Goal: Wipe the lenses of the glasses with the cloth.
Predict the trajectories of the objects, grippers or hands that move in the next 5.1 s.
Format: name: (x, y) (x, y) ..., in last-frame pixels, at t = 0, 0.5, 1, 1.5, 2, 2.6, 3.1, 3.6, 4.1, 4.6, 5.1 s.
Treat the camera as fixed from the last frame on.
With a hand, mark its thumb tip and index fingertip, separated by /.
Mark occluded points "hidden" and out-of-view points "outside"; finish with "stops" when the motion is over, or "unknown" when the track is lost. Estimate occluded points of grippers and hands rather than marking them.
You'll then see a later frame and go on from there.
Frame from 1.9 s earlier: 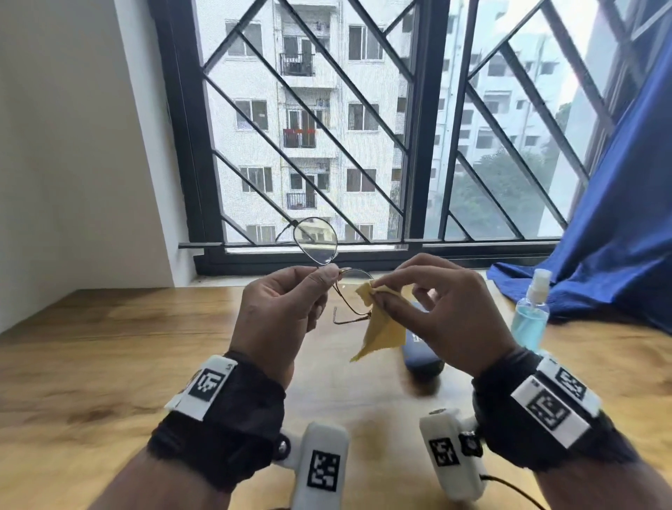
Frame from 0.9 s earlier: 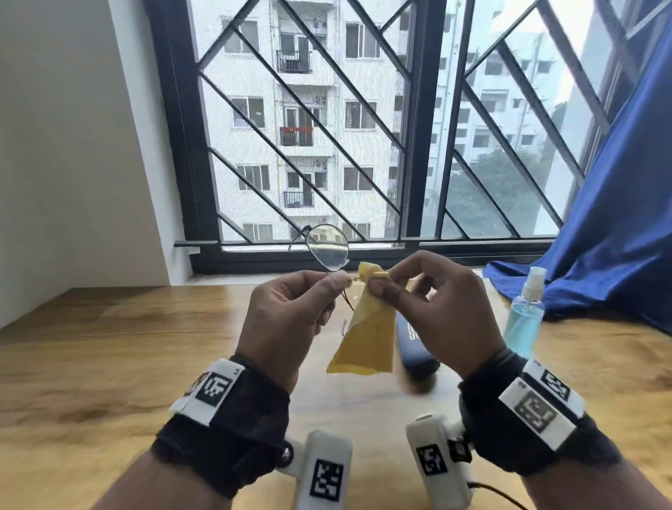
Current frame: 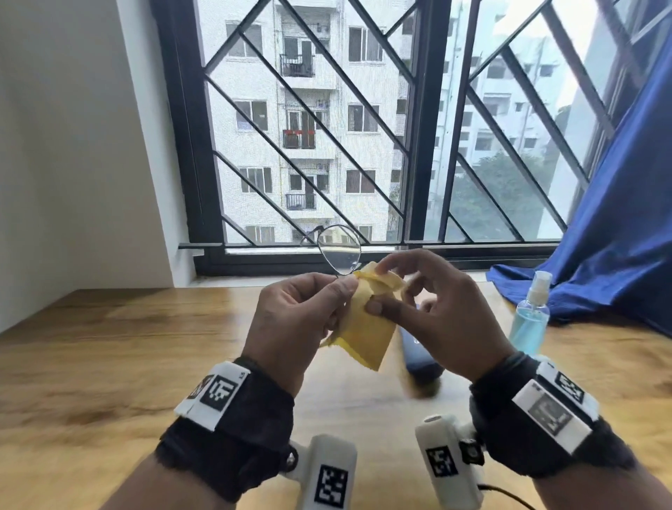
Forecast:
round wire-frame glasses: (354, 277) (364, 280) (362, 278) (356, 276) (360, 280) (350, 270) (363, 282) (364, 284) (396, 308) (397, 313) (390, 314)
yellow cleaning cloth: (368, 318) (371, 313) (373, 311) (379, 303) (381, 308) (378, 303) (378, 311) (402, 285) (398, 279) (399, 277) (387, 283)
left hand: (350, 283)/(352, 298) (362, 287)/(366, 300) (360, 284)/(365, 297) (356, 284)/(360, 298) (358, 286)/(361, 299) (345, 276)/(347, 292) (357, 286)/(359, 303) (359, 285)/(358, 300) (401, 305)/(387, 322) (399, 313)/(388, 327) (389, 310)/(382, 321)
right hand: (370, 306)/(380, 274) (370, 305)/(385, 259) (381, 297)/(390, 261) (385, 290)/(389, 280) (384, 295)/(387, 284) (383, 305)/(391, 278) (387, 317)/(379, 282) (405, 280)/(406, 267) (411, 272)/(411, 264) (406, 271)/(416, 273) (396, 278)/(412, 282)

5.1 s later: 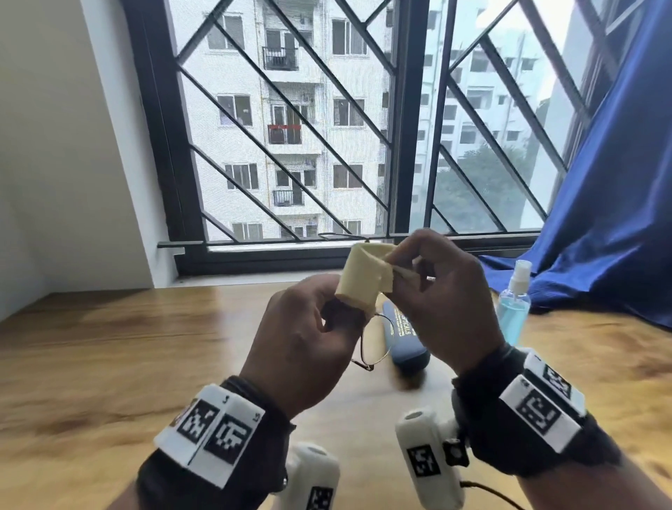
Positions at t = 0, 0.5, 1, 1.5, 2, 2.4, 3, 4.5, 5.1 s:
round wire-frame glasses: (370, 308) (367, 311) (366, 299) (388, 306) (402, 315) (398, 311) (393, 305) (387, 302) (345, 274)
yellow cleaning cloth: (366, 277) (368, 276) (415, 264) (383, 280) (386, 270) (378, 279) (391, 273) (388, 281) (392, 275)
left hand: (368, 303)/(362, 315) (368, 307)/(362, 316) (359, 294)/(354, 308) (374, 301)/(384, 316) (385, 307)/(390, 330) (382, 307)/(387, 330) (378, 297)/(387, 323) (378, 296)/(377, 322) (338, 275)/(340, 280)
right hand: (375, 271)/(392, 274) (382, 267)/(395, 274) (425, 243)/(425, 249) (379, 280)/(372, 276) (380, 287)/(372, 267) (371, 290)/(364, 269) (380, 286)/(371, 263) (381, 293)/(380, 274) (395, 274)/(391, 267)

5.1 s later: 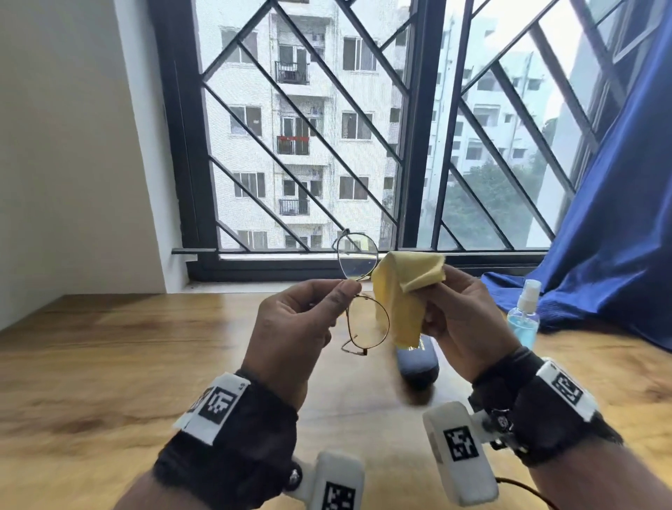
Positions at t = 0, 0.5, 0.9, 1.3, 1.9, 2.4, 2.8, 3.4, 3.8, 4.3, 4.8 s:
round wire-frame glasses: (361, 288) (378, 300) (380, 305) (392, 320) (392, 317) (382, 314) (368, 297) (337, 272) (333, 268) (334, 268) (328, 265)
yellow cleaning cloth: (405, 290) (393, 295) (391, 298) (393, 297) (401, 297) (384, 300) (382, 301) (360, 318) (359, 310) (361, 323) (355, 313)
dark blue glasses case: (415, 359) (415, 359) (415, 359) (415, 359) (406, 351) (413, 358) (424, 357) (399, 353) stops
left hand: (355, 288)/(356, 293) (363, 296)/(374, 307) (366, 296)/(374, 312) (381, 309)/(387, 329) (377, 306)/(383, 326) (370, 304)/(375, 319) (354, 289)/(362, 304) (323, 264)/(335, 275) (320, 260)/(331, 271) (324, 259)/(332, 269) (316, 257)/(322, 266)
right hand: (407, 289)/(405, 282) (398, 297)/(389, 287) (395, 299)/(380, 287) (393, 306)/(385, 298) (405, 297)/(395, 286) (414, 302)/(396, 288) (402, 301)/(389, 287) (398, 335)/(372, 327) (397, 316)/(380, 321) (377, 303)/(364, 318) (383, 317)/(370, 322)

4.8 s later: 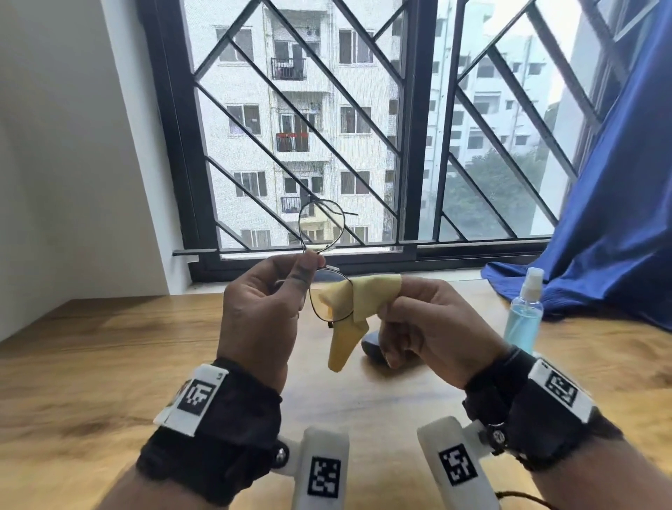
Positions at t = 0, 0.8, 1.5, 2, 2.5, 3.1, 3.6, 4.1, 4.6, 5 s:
round wire-frame glasses: (324, 261) (333, 264) (328, 257) (331, 264) (360, 274) (362, 279) (349, 285) (351, 286) (349, 284) (336, 275)
yellow cleaning cloth: (354, 308) (355, 312) (373, 291) (351, 298) (360, 309) (364, 320) (366, 322) (369, 309) (363, 318) (372, 305)
left hand: (312, 253)/(319, 262) (319, 256)/(327, 266) (322, 263)/(327, 266) (326, 267)/(334, 276) (361, 280)/(360, 289) (365, 285)/(360, 294) (351, 288)/(349, 288) (353, 287)/(353, 288) (346, 286)/(346, 286) (329, 273)/(328, 278)
right hand: (382, 311)/(369, 316) (357, 333)/(358, 323) (399, 260)/(386, 291) (401, 272)/(355, 307) (365, 299)/(367, 302) (356, 328)/(358, 321) (364, 314)/(354, 312) (369, 306)/(366, 315) (364, 317)/(364, 314) (374, 304)/(370, 309)

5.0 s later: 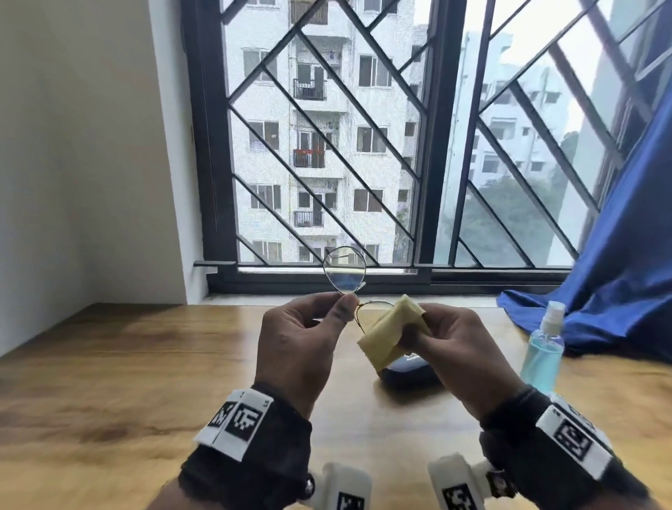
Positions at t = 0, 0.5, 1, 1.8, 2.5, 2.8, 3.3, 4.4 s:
round wire-frame glasses: (358, 299) (394, 328) (400, 329) (416, 347) (402, 334) (412, 343) (395, 335) (393, 335)
yellow cleaning cloth: (392, 331) (405, 313) (417, 313) (412, 303) (412, 297) (433, 293) (409, 296) (412, 307)
dark blue glasses case: (411, 369) (411, 369) (411, 369) (416, 373) (430, 374) (440, 366) (422, 363) (430, 363)
left hand: (351, 297)/(349, 301) (384, 325)/(386, 325) (397, 328)/(393, 330) (413, 346)/(412, 353) (399, 335)/(399, 341) (403, 347)/(408, 350) (393, 333)/(392, 336) (392, 332)/(384, 341)
right hand: (393, 330)/(389, 335) (413, 305)/(398, 322) (416, 312)/(427, 295) (409, 309)/(403, 300) (393, 327)/(395, 302) (416, 302)/(420, 298) (417, 312)/(402, 312) (402, 327)/(401, 298)

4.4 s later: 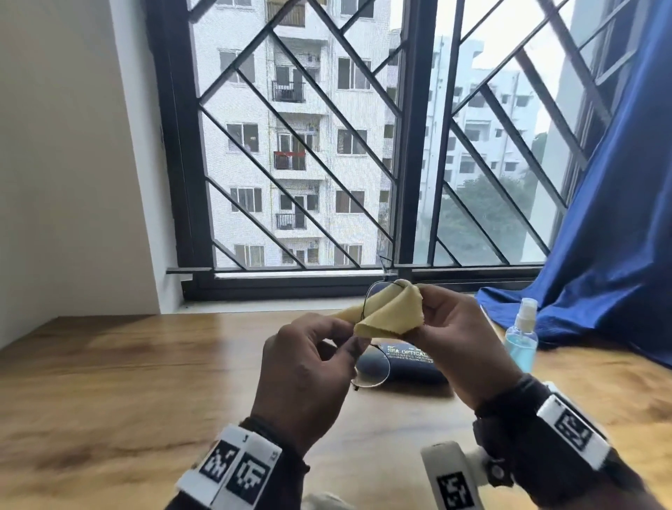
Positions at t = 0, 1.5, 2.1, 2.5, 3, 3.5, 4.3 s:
round wire-frame glasses: (371, 339) (380, 342) (384, 347) (382, 348) (382, 336) (380, 327) (345, 298)
yellow cleaning cloth: (388, 309) (395, 313) (400, 313) (406, 305) (402, 307) (407, 312) (392, 308)
dark blue glasses case: (407, 364) (407, 364) (407, 364) (418, 370) (418, 373) (405, 369) (395, 367)
left hand: (369, 336)/(362, 345) (380, 345)/(383, 345) (380, 350)/(385, 348) (372, 348)/(378, 349) (375, 341)/(378, 337) (367, 334)/(382, 342) (332, 305)/(343, 307)
right hand: (379, 330)/(378, 301) (377, 344)/(375, 316) (379, 337)/(383, 318) (386, 322)/(388, 305) (382, 339)/(384, 310) (390, 331)/(387, 312) (382, 326)/(375, 311)

